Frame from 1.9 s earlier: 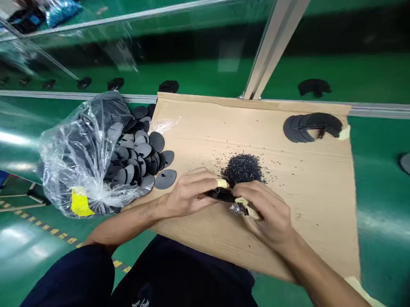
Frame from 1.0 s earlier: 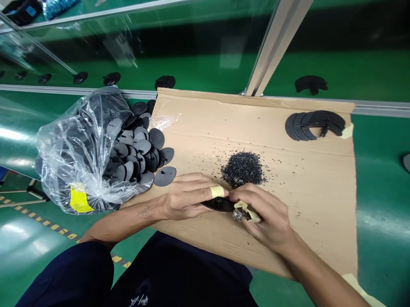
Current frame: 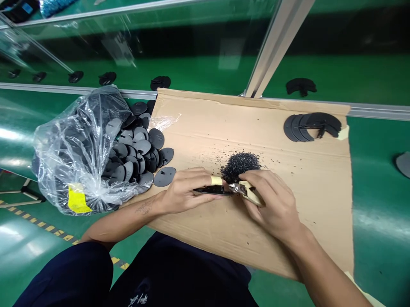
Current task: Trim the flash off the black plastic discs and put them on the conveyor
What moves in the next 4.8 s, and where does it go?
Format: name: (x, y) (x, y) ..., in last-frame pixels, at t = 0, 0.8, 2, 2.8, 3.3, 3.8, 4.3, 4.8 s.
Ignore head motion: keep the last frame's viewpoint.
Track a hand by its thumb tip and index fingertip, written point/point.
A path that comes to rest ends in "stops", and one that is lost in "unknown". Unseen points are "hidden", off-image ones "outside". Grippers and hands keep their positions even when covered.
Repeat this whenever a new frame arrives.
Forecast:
yellow-handled cutters: (244, 191) (239, 194) (233, 210) (243, 189) (243, 192) (244, 184) (249, 184) (246, 209)
black layered plastic disc: (214, 189) (215, 194) (225, 188) (225, 192) (226, 195) (227, 195) (225, 190) (225, 196)
left hand: (224, 197)/(227, 184) (225, 200)/(229, 191) (213, 181)/(225, 180) (212, 184)/(229, 184) (214, 188)/(228, 187) (215, 190)/(228, 186) (212, 184)/(229, 178) (217, 198)/(235, 184)
right hand: (242, 185)/(237, 178) (244, 183)/(240, 185) (235, 196)/(230, 194) (249, 179)/(242, 176) (252, 179)/(247, 184) (256, 177)/(247, 176) (255, 177)/(247, 175) (246, 200)/(239, 195)

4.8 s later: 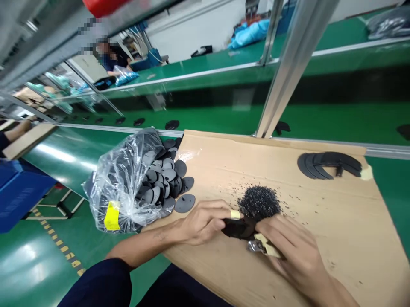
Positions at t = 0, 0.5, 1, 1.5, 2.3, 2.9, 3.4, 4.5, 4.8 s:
yellow-handled cutters: (261, 246) (255, 240) (246, 245) (254, 237) (270, 222) (273, 217) (273, 219) (268, 224) (267, 226)
black layered plastic disc: (239, 228) (212, 134) (187, 124) stops
black curved plastic piece: (283, 127) (283, 127) (283, 127) (248, 124) (240, 229) (249, 227) (248, 227) (238, 222) (238, 222)
black oval plastic disc: (188, 183) (188, 183) (188, 183) (188, 183) (178, 189) (234, 222) (243, 218) (236, 217) (236, 217)
left hand: (231, 228)/(248, 217) (209, 131)/(210, 131) (253, 123)/(254, 124) (256, 122)/(255, 116) (195, 188)/(192, 188) (217, 211)/(227, 213) (224, 209)/(230, 212) (232, 214)/(234, 198) (232, 214)/(236, 207)
right hand: (261, 235)/(253, 229) (262, 229)/(253, 228) (254, 232)/(250, 233) (265, 226)/(255, 228) (245, 222)/(249, 216) (252, 221)/(256, 221) (252, 220)/(254, 221) (246, 221)/(249, 223) (244, 222)/(249, 227)

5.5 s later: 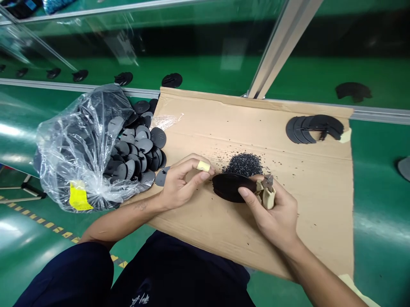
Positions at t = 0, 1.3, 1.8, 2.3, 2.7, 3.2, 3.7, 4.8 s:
yellow-handled cutters: (266, 192) hidden hidden (250, 199) (248, 208) (243, 210) (245, 211) (240, 198)
black curved plastic piece: (234, 188) hidden (222, 173) (221, 188) (221, 197) (220, 201) (221, 202) (217, 193)
black oval plastic disc: (233, 187) hidden (222, 173) (221, 188) (220, 197) (219, 201) (220, 202) (215, 198)
left hand: (211, 173)/(214, 174) (216, 159)/(222, 159) (229, 189)/(237, 170) (230, 195)/(230, 180) (225, 198)/(231, 189) (223, 200)/(231, 191) (225, 206)/(235, 192) (221, 194)/(224, 191)

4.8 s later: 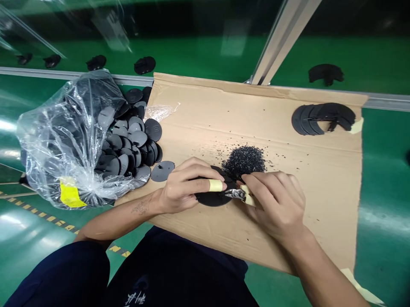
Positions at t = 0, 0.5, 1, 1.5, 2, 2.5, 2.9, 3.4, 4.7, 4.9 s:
yellow-handled cutters: (242, 194) (241, 196) (241, 198) (243, 185) (250, 186) (257, 211) (247, 188) (248, 191) (244, 194) (242, 188)
black curved plastic piece: (217, 189) (216, 198) (217, 202) (216, 196) (216, 186) (227, 184) (226, 191) (226, 195) stops
black oval plastic disc: (214, 195) (215, 199) (215, 203) (216, 197) (215, 187) (225, 185) (225, 194) stops
left hand: (221, 190)/(224, 187) (223, 196)/(227, 190) (225, 200)/(228, 196) (224, 196)/(227, 187) (215, 181)/(224, 180) (213, 177)/(221, 176) (217, 189)/(211, 186) (216, 190)/(210, 189) (221, 197)/(235, 187) (221, 196)/(234, 186)
right hand: (242, 179)/(241, 177) (243, 179)/(243, 181) (241, 180)/(244, 185) (246, 174)/(245, 178) (239, 182)/(238, 177) (242, 193)/(241, 192) (246, 181)/(242, 177) (245, 185)/(242, 179) (246, 180)/(242, 184) (247, 178)/(242, 178)

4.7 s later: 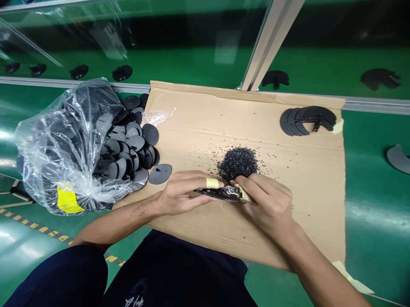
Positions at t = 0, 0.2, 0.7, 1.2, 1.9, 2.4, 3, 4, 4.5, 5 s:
yellow-handled cutters: (238, 192) (236, 187) (249, 194) (244, 200) (235, 203) (238, 199) (241, 199) (254, 178) (251, 180) (256, 191)
black curved plastic piece: (219, 194) (220, 194) (219, 184) (204, 143) (183, 70) stops
black oval plastic disc: (218, 195) (219, 195) (217, 185) (202, 143) (183, 70) stops
black curved plastic piece: (275, 78) (275, 78) (275, 78) (275, 78) (275, 78) (238, 78) (218, 223) (231, 203) (229, 210) (228, 194)
black oval plastic disc: (160, 174) (160, 174) (160, 174) (160, 174) (160, 174) (160, 174) (160, 174) (218, 190) (222, 197) (227, 191)
left hand: (216, 195)/(228, 184) (216, 194)/(228, 184) (222, 191)/(228, 176) (202, 134)/(204, 136) (251, 65)/(245, 68) (245, 66)/(242, 64) (211, 210)/(213, 200) (203, 183)/(211, 184) (214, 186)/(217, 190) (218, 190)/(226, 173)
right hand: (240, 178)/(236, 182) (240, 177)/(236, 177) (239, 185)/(237, 185) (246, 190)/(237, 184) (242, 191)/(235, 190) (246, 188)/(236, 187) (219, 207)/(222, 198) (233, 187)/(234, 178) (232, 193)/(236, 188) (231, 186)/(235, 186)

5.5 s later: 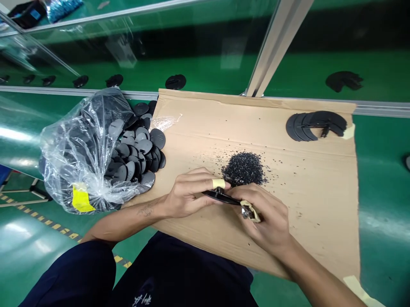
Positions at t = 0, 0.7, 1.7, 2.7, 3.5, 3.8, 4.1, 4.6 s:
yellow-handled cutters: (249, 211) (255, 214) (240, 195) (230, 216) (240, 195) (240, 197) (241, 193) (253, 189)
black curved plastic piece: (222, 196) (223, 201) (217, 194) (224, 192) (222, 198) (221, 199) (219, 196) (221, 187)
black oval plastic disc: (220, 198) (222, 202) (217, 195) (223, 193) (221, 200) (220, 202) (218, 198) (219, 187)
left hand: (225, 199)/(236, 184) (225, 203)/(238, 189) (224, 199)/(228, 189) (216, 183)/(226, 184) (219, 195)/(225, 189) (219, 199)/(224, 191) (223, 201)/(227, 189) (222, 193)/(227, 179)
right hand: (234, 199)/(228, 199) (236, 202)/(231, 201) (242, 186)/(238, 186) (234, 199)/(227, 200) (243, 185)/(237, 180) (244, 184)/(243, 188) (249, 184)/(242, 187) (239, 186)/(239, 180)

